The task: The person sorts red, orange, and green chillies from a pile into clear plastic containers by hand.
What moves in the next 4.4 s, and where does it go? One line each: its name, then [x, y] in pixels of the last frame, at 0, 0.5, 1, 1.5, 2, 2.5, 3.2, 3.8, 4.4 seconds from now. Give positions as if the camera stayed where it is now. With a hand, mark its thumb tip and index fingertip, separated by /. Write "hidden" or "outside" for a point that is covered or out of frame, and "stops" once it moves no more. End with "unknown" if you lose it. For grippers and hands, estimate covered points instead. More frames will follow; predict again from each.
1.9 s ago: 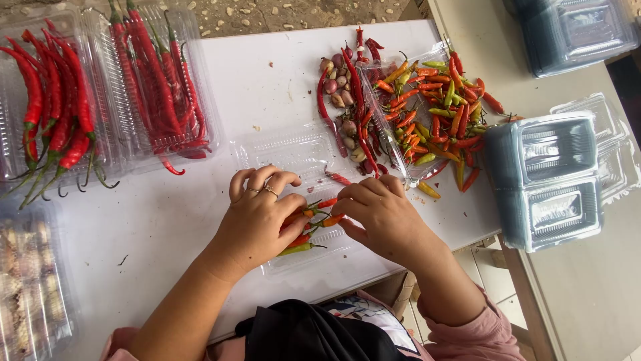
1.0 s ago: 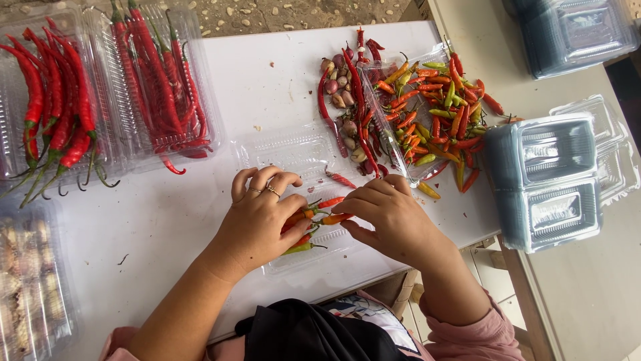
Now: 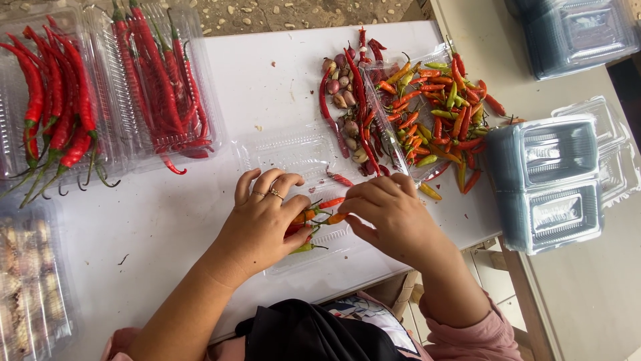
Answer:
left hand: [307, 229]/[302, 206] [303, 225]/[307, 210] [308, 224]/[305, 212] [310, 235]/[310, 211] [316, 232]/[312, 211] [317, 225]/[317, 218] [312, 223]/[308, 216] [313, 221]/[311, 214] [318, 226]/[321, 221]
right hand: [342, 217]/[344, 212] [338, 222]/[337, 216] [344, 225]/[344, 218] [340, 225]/[342, 220] [346, 222]/[348, 215] [420, 152]/[418, 138] [339, 216]/[343, 207] [348, 207]/[348, 203] [427, 160]/[417, 147]

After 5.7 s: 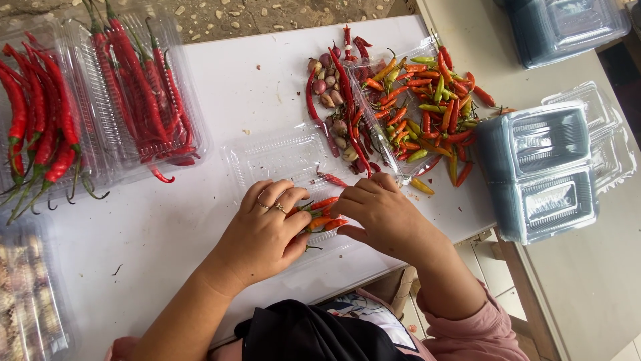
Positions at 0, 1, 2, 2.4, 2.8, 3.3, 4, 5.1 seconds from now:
slender orange-red chilli: hidden hidden [439, 134] [338, 221] [335, 232] [337, 232] [319, 242] [325, 236]
left hand: [308, 228]/[303, 220] [301, 214]/[300, 213] [302, 214]/[301, 212] [302, 213]/[302, 211] [303, 215]/[301, 211] [310, 228]/[309, 215] [295, 216]/[295, 211] [309, 236]/[310, 208]
right hand: [332, 232]/[339, 215] [409, 124]/[393, 110] [437, 141]/[451, 104] [338, 228]/[337, 215] [339, 236]/[341, 225] [357, 224]/[357, 212] [328, 245]/[335, 227] [351, 213]/[356, 204]

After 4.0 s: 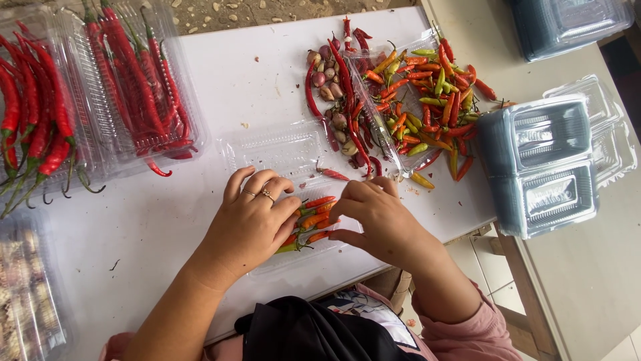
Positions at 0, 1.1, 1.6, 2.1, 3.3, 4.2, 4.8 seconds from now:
orange chilli: hidden hidden hidden [392, 175] [318, 238] [321, 237] [331, 248]
left hand: [294, 210]/[294, 205] [308, 230]/[309, 202] [305, 228]/[309, 202] [307, 228]/[307, 202] [307, 228]/[305, 206] [307, 230]/[306, 205] [306, 223]/[303, 215]
right hand: [327, 239]/[334, 221] [351, 207]/[356, 198] [408, 124]/[402, 116] [388, 189]/[392, 179] [329, 237]/[338, 233] [333, 236]/[340, 227] [326, 223]/[332, 216]

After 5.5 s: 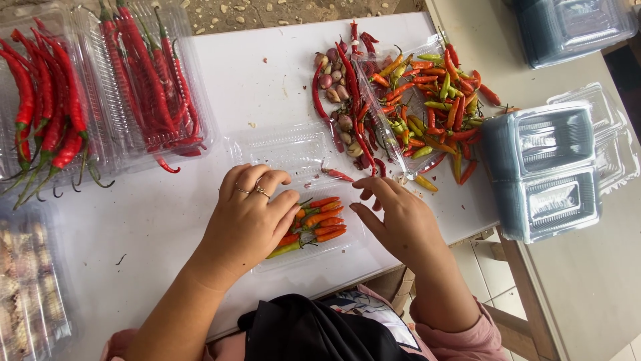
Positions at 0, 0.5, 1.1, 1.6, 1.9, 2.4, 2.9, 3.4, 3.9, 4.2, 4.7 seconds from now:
clear plastic clamshell container: [294, 194] [294, 194] [311, 217] [310, 234] [312, 233] [310, 227] [309, 231] [267, 237] [268, 232] [289, 197] [341, 195]
left hand: [293, 204]/[290, 200] [261, 219]/[262, 215] [245, 221]/[224, 176] [240, 216]/[244, 207] [239, 214]/[243, 205] [246, 227]/[248, 231] [267, 248]/[242, 214] [217, 259]/[177, 215] [174, 266]/[184, 213] [224, 247]/[215, 203] [262, 239]/[253, 190]
right hand: [354, 208]/[355, 187] [360, 219]/[371, 189] [363, 203]/[376, 159] [376, 192]/[379, 178] [378, 182]/[382, 171] [388, 204]/[373, 204] [366, 216]/[369, 188] [333, 234]/[322, 185] [369, 216]/[326, 191] [372, 216]/[346, 203] [403, 224]/[389, 194]

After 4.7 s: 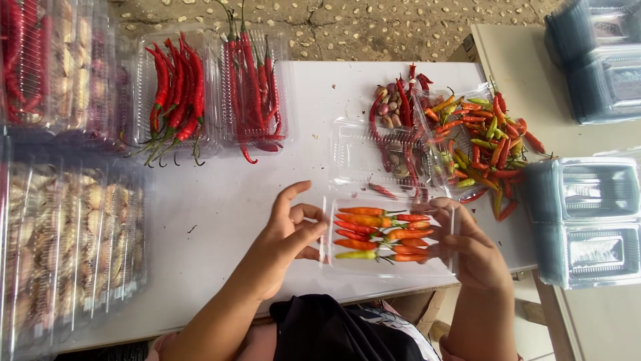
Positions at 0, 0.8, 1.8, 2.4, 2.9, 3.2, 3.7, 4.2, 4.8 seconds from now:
clear plastic clamshell container: [386, 206] [283, 94] [216, 92] stops
clear plastic clamshell container: [599, 222] [599, 222] [599, 222] [599, 222] [597, 216] [600, 217] [602, 216] [619, 212] [635, 210]
left hand: [321, 224]/[313, 186] [264, 166]/[218, 117] [285, 207]/[248, 154] [571, 240]/[567, 212] [564, 220]/[558, 193] [566, 222]/[565, 195] [568, 224]/[569, 196] [573, 224]/[568, 193] [543, 188]/[547, 169]
right hand: [443, 240]/[432, 211] [357, 102]/[357, 60] [323, 97]/[323, 90] [583, 212]/[620, 195] [553, 206]/[588, 187] [565, 206]/[596, 185] [574, 208]/[609, 187] [624, 212]/outside outside

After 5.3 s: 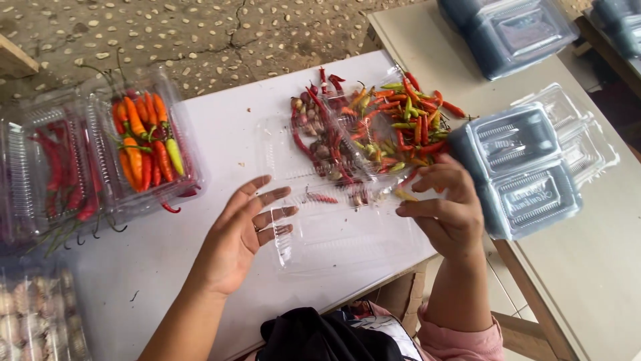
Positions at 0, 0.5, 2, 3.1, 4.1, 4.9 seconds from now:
clear plastic clamshell container: [335, 191] [301, 181] [297, 170] [293, 170] [299, 182] [302, 192]
red chilli with green stem: hidden hidden [296, 202] [281, 213] [305, 191] [297, 205]
left hand: [257, 202]/[270, 181] [260, 211]/[256, 182] [254, 193]/[252, 168] [270, 208]/[244, 169] [271, 215]/[254, 175] [285, 216]/[290, 199]
right hand: [411, 209]/[402, 212] [374, 208]/[379, 180] [320, 220]/[318, 214] [296, 245]/[295, 235] [329, 190]/[336, 192] [327, 202]/[328, 198]

